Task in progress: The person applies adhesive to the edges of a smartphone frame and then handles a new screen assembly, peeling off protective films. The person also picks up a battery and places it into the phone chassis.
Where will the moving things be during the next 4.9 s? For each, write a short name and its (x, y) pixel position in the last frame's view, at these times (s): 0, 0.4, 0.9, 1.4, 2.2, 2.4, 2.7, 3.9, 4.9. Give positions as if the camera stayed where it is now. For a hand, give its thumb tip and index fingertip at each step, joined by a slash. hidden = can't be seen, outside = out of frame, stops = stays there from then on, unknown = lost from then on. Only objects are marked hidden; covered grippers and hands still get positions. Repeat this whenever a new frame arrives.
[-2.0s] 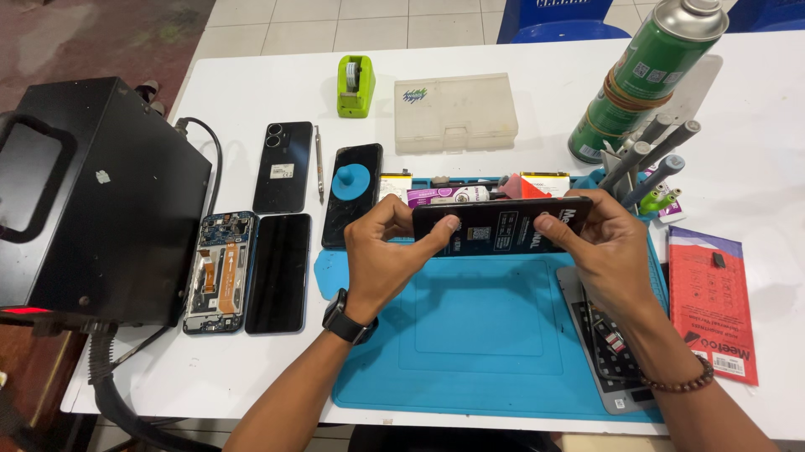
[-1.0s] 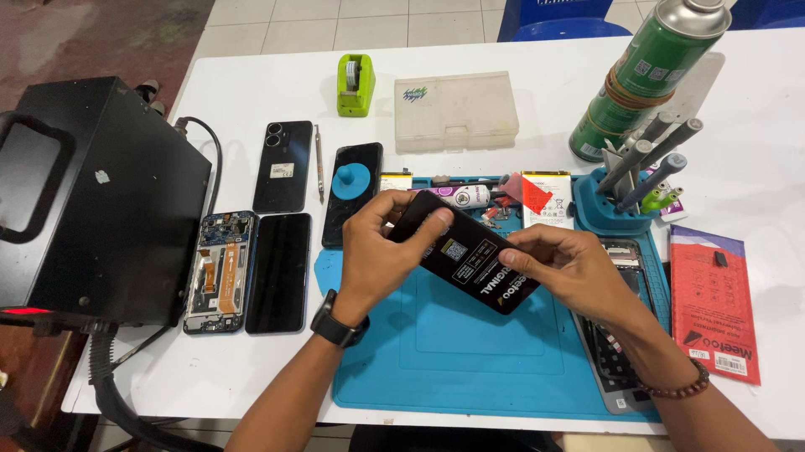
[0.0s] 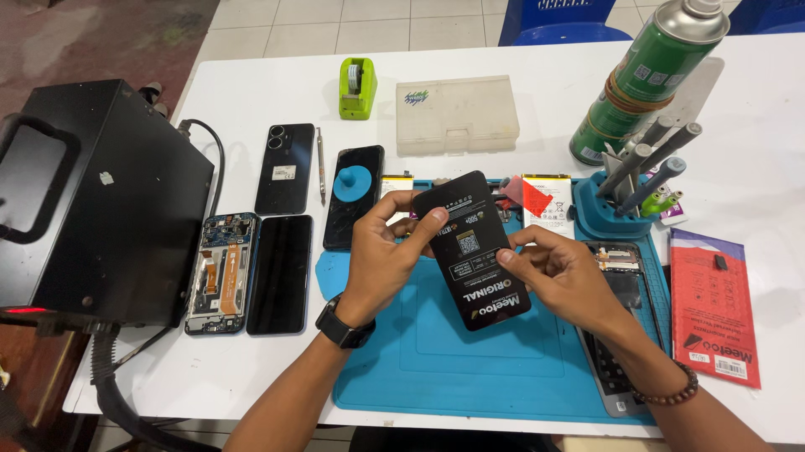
phone frame with new screen and orange flex cables: (470, 250) (475, 253) (480, 257) (485, 248) (497, 232) (492, 229) (493, 237) (479, 313) (479, 318)
left hand: (441, 215)/(439, 204) (445, 220)/(441, 206) (439, 216)/(437, 208) (438, 213)/(441, 199) (438, 226)/(436, 209) (431, 217)/(429, 204) (431, 246)/(423, 222) (416, 345)/(417, 324) (428, 352)/(417, 317)
right hand: (504, 259)/(503, 259) (503, 259)/(502, 262) (507, 260)/(507, 257) (516, 251)/(514, 236) (542, 229)/(555, 200) (548, 228)/(548, 209) (547, 238)/(553, 221) (544, 314)/(534, 289) (520, 257)/(516, 242)

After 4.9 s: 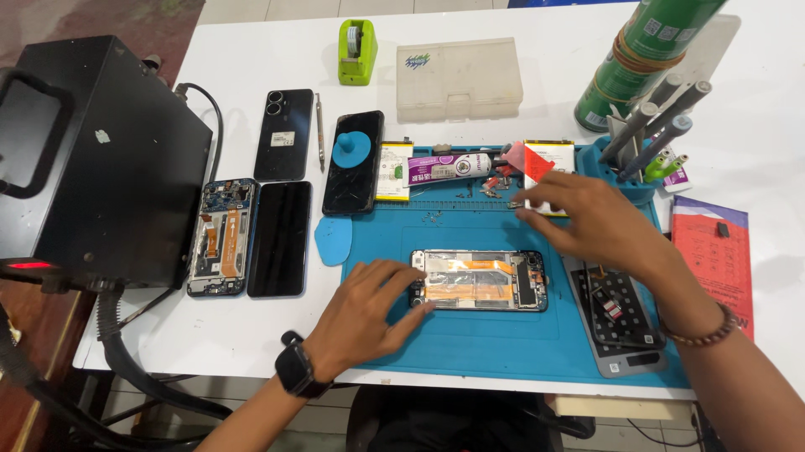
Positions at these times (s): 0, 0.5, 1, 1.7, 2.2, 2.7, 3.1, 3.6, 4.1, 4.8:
left hand: (426, 312)/(416, 278) (476, 262)/(490, 251) (462, 306)/(462, 247) (458, 318)/(459, 252) (456, 322)/(459, 249) (473, 280)/(475, 238) (493, 273)/(498, 260) (487, 271)/(495, 263) (488, 273)/(494, 263) (484, 273)/(497, 255)
right hand: (522, 218)/(517, 204) (522, 280)/(512, 259) (524, 273)/(522, 262) (507, 265)/(499, 256) (510, 275)/(502, 265) (522, 281)/(510, 267) (523, 278)/(510, 264) (542, 274)/(514, 267) (539, 277)/(512, 269) (535, 283)/(509, 270)

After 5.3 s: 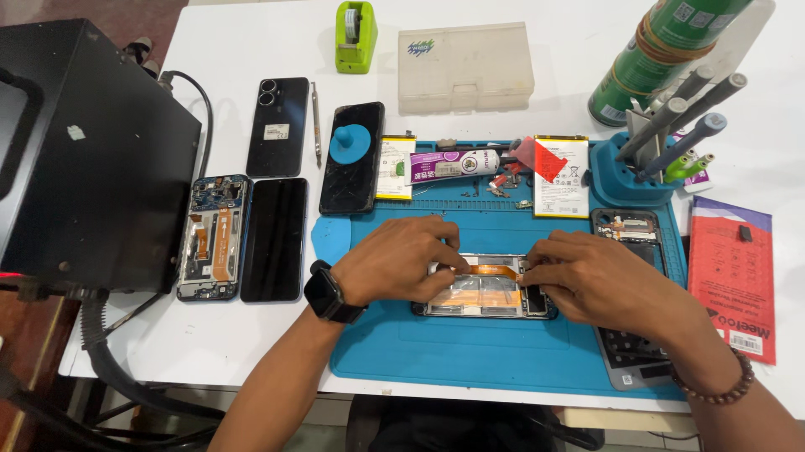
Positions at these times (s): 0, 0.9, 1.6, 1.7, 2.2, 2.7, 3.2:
left hand: (449, 272)/(463, 273) (450, 271)/(463, 274) (450, 272)/(462, 274) (453, 275)/(460, 275) (452, 276)/(459, 276) (457, 292)/(465, 281) (450, 296)/(464, 288)
right hand: (544, 290)/(521, 281) (527, 288)/(502, 274) (542, 282)/(509, 278) (545, 283)/(507, 278) (553, 282)/(500, 279) (527, 288)/(513, 279) (514, 312)/(512, 287)

